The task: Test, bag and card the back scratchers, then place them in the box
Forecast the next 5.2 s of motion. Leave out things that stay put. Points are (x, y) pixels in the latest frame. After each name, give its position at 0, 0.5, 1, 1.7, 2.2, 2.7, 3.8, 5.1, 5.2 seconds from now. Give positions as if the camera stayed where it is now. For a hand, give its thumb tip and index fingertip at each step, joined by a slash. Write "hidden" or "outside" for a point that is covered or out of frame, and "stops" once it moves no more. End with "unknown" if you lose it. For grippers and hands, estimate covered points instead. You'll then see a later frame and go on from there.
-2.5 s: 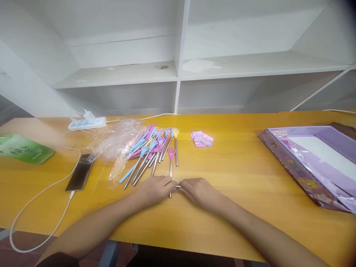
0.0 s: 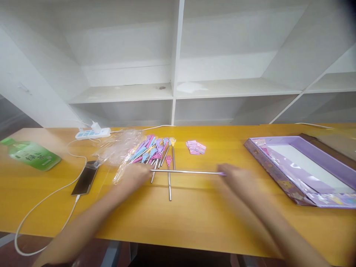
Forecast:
purple telescopic back scratcher: (185, 171) (199, 182) (194, 174) (181, 179) (201, 181) (201, 171) (181, 169) (190, 174) (190, 174)
left hand: (148, 169)/(147, 171) (134, 168)/(128, 173) (151, 173)/(153, 174) (168, 178)/(168, 179) (121, 171)/(124, 171) (126, 167)/(128, 168) (180, 180)/(178, 185) (126, 182)/(120, 169) (129, 179)/(123, 163)
right hand: (225, 173)/(223, 176) (271, 187)/(275, 192) (233, 172)/(233, 177) (195, 177)/(193, 180) (285, 184)/(286, 189) (272, 164)/(275, 176) (188, 167)/(181, 173) (188, 163)/(190, 172) (189, 163)/(190, 172)

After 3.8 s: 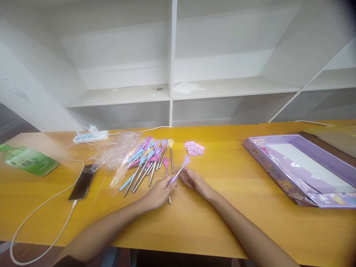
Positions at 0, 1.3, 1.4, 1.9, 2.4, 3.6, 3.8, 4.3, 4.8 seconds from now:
purple telescopic back scratcher: (179, 171) (188, 177) (188, 177) (194, 174) (198, 173) (191, 168) (189, 167) (190, 167) (194, 177)
clear plastic bag: hidden (125, 172) (126, 171) (177, 142) (184, 161) (181, 158) (177, 158) (180, 158) (179, 160)
left hand: (178, 183)/(176, 188) (123, 186)/(118, 172) (126, 183)/(121, 166) (177, 166)/(175, 151) (183, 174)/(185, 169) (184, 175)/(185, 171) (182, 175)/(184, 170) (179, 167)/(180, 166) (180, 171)/(183, 165)
right hand: (186, 170)/(179, 175) (186, 166)/(188, 174) (187, 165)/(188, 174) (192, 162)/(185, 165) (187, 166)/(188, 167) (185, 173)/(185, 168) (186, 173)/(185, 169) (192, 171)/(187, 172) (180, 172)/(183, 169)

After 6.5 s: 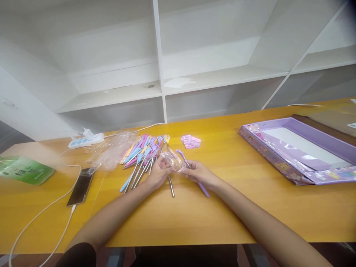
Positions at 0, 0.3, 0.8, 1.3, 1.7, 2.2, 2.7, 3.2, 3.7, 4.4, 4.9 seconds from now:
purple telescopic back scratcher: (192, 173) (195, 173) (201, 167) (192, 164) (192, 162) (191, 162) (191, 166) (192, 168) (182, 164) (170, 169) (167, 163)
clear plastic bag: (173, 161) (171, 163) (170, 162) (172, 162) (171, 161) (171, 162) (170, 164) (168, 164) (160, 164) (162, 169) (158, 163)
left hand: (176, 169)/(172, 155) (178, 174)/(176, 157) (177, 168)/(171, 158) (176, 166)/(168, 156) (176, 165)/(167, 154) (178, 166)/(170, 155) (179, 169)/(175, 160) (179, 168)/(174, 161) (178, 166)/(171, 157) (182, 173)/(177, 166) (175, 166)/(171, 161)
right hand: (180, 169)/(183, 170) (182, 169)/(187, 172) (187, 158)/(189, 160) (191, 164)/(200, 174) (192, 163)/(200, 172) (192, 163)/(197, 172) (190, 168)/(190, 173) (193, 171)/(196, 172) (192, 167)/(188, 167) (183, 174)/(184, 172) (192, 167)/(192, 167)

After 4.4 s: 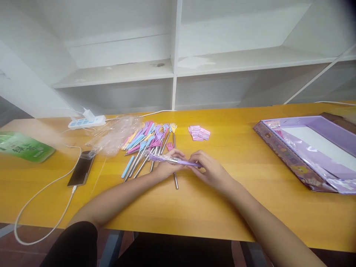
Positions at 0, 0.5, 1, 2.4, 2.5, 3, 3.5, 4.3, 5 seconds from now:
purple telescopic back scratcher: (175, 160) (171, 153) (168, 157) (168, 161) (168, 161) (170, 157) (172, 152) stops
clear plastic bag: (166, 159) (162, 153) (162, 154) (163, 157) (163, 157) (166, 155) (171, 151) (171, 146) (170, 146)
left hand: (187, 165)/(183, 157) (181, 157)/(176, 152) (182, 163)/(179, 157) (188, 178)/(188, 168) (187, 178)/(188, 168) (182, 160)/(182, 155) (179, 152)/(181, 151) (183, 157)/(186, 159) (184, 157)/(186, 159)
right hand: (190, 166)/(190, 165) (200, 161)/(200, 160) (196, 167)/(196, 169) (189, 172)/(188, 172) (189, 172)/(188, 171) (190, 167)/(186, 164) (200, 165)/(193, 165) (188, 168)/(192, 170) (190, 165)/(193, 167)

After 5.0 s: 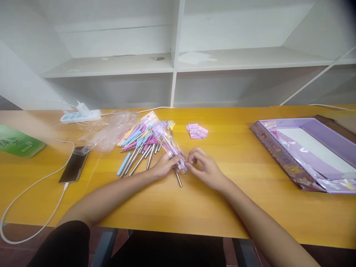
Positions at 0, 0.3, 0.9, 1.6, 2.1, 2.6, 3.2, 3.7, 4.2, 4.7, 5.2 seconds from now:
purple telescopic back scratcher: (171, 149) (172, 149) (172, 150) (184, 157) (192, 170) (183, 193) (185, 193) (185, 191) (187, 186) (187, 188) (186, 191)
clear plastic bag: (167, 143) (168, 142) (169, 144) (182, 147) (193, 161) (183, 186) (184, 186) (184, 185) (186, 180) (186, 183) (186, 186)
left hand: (181, 155)/(183, 157) (183, 157)/(184, 159) (190, 172)/(187, 162) (194, 183)/(192, 174) (191, 179)/(188, 186) (177, 156)/(177, 148) (175, 153)/(179, 148) (174, 151)/(178, 146) (175, 149)/(177, 144) (175, 149)/(176, 143) (175, 148)/(176, 149)
right hand: (187, 163)/(190, 165) (185, 163)/(191, 166) (184, 163)/(187, 164) (190, 181)/(197, 178) (192, 155)/(194, 159) (180, 177)/(182, 178) (180, 175)/(183, 178) (180, 174)/(182, 177) (183, 170)/(183, 173) (182, 171)/(180, 173) (183, 162)/(182, 165)

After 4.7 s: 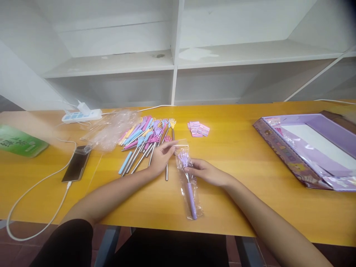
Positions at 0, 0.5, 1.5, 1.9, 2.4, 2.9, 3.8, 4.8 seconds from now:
purple telescopic back scratcher: (189, 186) (188, 189) (190, 212) (190, 211) (190, 210) (190, 210) (190, 205) (191, 205)
clear plastic bag: (188, 182) (188, 184) (189, 203) (190, 202) (190, 203) (190, 204) (190, 199) (191, 200)
small pink label card: hidden hidden hidden hidden (203, 132) (206, 134) (194, 149) (188, 153)
left hand: (177, 147)/(178, 142) (176, 146)/(178, 147) (180, 152)/(185, 153) (185, 158)/(190, 154) (183, 158)/(190, 155) (184, 159)/(190, 156) (175, 149)/(187, 147) (171, 145)/(186, 147)
right hand: (184, 169)/(182, 172) (185, 160)/(184, 163) (189, 152)/(197, 150) (200, 141)/(200, 142) (206, 136)/(204, 132) (206, 136)/(208, 134) (198, 147)/(194, 146) (193, 152)/(188, 148)

